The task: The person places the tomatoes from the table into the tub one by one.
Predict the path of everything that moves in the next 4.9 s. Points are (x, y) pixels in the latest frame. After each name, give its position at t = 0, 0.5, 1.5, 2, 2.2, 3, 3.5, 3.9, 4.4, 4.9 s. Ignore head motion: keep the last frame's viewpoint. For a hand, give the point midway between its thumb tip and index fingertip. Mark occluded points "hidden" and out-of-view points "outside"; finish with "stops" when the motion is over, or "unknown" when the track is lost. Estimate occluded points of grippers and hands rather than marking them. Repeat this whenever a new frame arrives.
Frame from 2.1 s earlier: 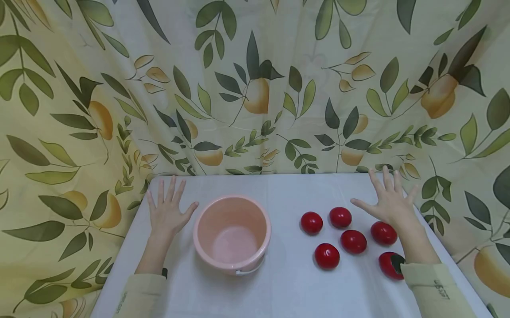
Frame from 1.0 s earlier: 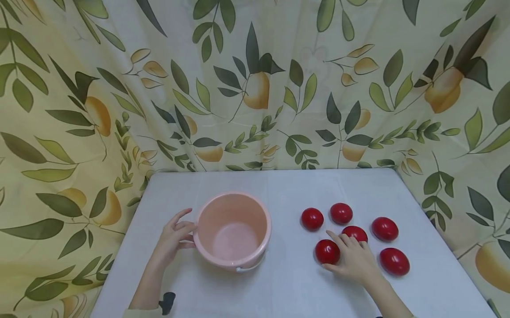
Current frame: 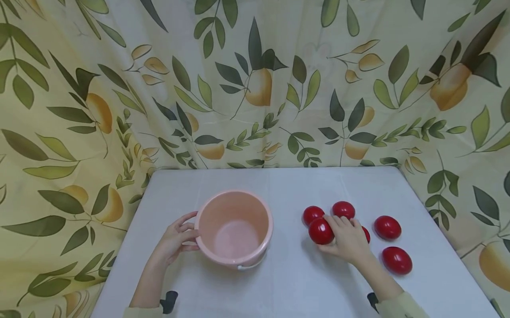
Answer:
red tomato: (321, 231) (277, 196) (223, 220) (229, 226) (231, 226) (237, 223) stops
red tomato: (313, 216) (313, 216) (313, 216) (313, 216) (313, 216) (313, 216) (313, 216) (312, 214) (311, 215) (298, 194)
right hand: (330, 232) (286, 199) (232, 220) (234, 218) (236, 219) (277, 184) (318, 209) (322, 217) (321, 219) (308, 197)

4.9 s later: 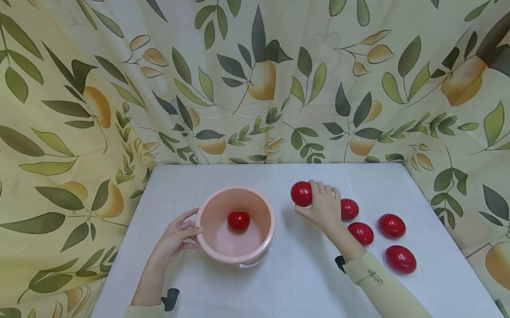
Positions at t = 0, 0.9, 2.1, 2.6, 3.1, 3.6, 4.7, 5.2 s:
red tomato: (302, 193) (231, 212) (222, 226) (223, 228) (225, 234) stops
right hand: (311, 195) (240, 212) (232, 226) (234, 228) (234, 220) (292, 196) (410, 258) (408, 264)

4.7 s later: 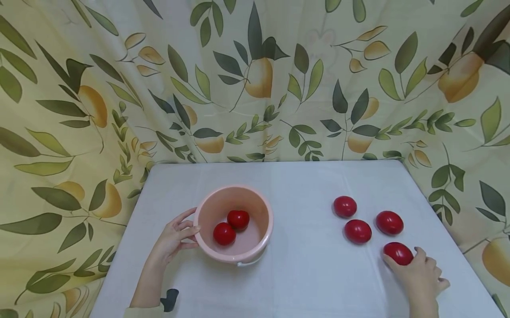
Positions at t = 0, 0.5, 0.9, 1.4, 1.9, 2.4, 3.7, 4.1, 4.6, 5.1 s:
red tomato: (398, 254) (398, 254) (395, 242) (341, 198) (268, 199) (234, 225) (242, 244) stops
right hand: (407, 255) (406, 261) (402, 245) (351, 200) (278, 202) (243, 227) (239, 236) (273, 189) (350, 206) (367, 232)

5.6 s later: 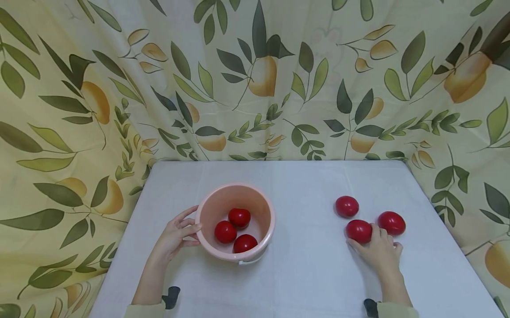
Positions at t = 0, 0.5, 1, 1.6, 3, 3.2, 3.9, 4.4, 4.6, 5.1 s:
red tomato: (359, 231) (351, 223) (302, 197) (232, 221) (228, 240) stops
red tomato: (391, 223) (391, 223) (391, 223) (391, 223) (391, 223) (391, 223) (391, 222) (390, 222) (390, 222) (389, 209)
right hand: (368, 235) (360, 225) (311, 200) (241, 222) (243, 224) (261, 200) (379, 200) (399, 221) (400, 224) (397, 210)

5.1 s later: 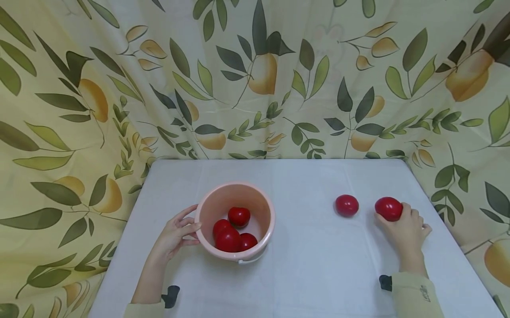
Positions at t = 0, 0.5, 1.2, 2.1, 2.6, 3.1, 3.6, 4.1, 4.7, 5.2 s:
red tomato: (389, 208) (344, 179) (243, 195) (224, 211) (226, 211) (230, 209) stops
red tomato: (347, 205) (347, 205) (347, 205) (347, 205) (347, 205) (347, 205) (347, 205) (346, 204) (345, 205) (326, 185)
right hand: (398, 209) (354, 180) (253, 196) (234, 213) (234, 213) (248, 194) (331, 179) (356, 204) (353, 205) (334, 186)

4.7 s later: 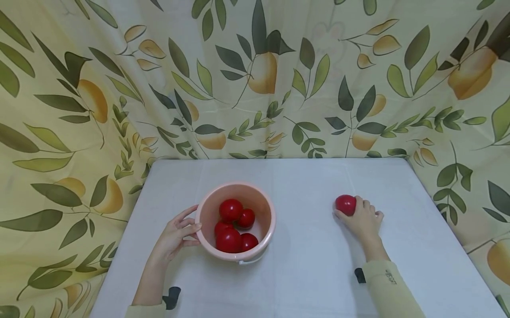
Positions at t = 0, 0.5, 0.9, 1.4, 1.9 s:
red tomato: (346, 205) (327, 186) (287, 186) (246, 214) (241, 222)
right hand: (355, 204) (335, 186) (295, 186) (253, 214) (250, 224)

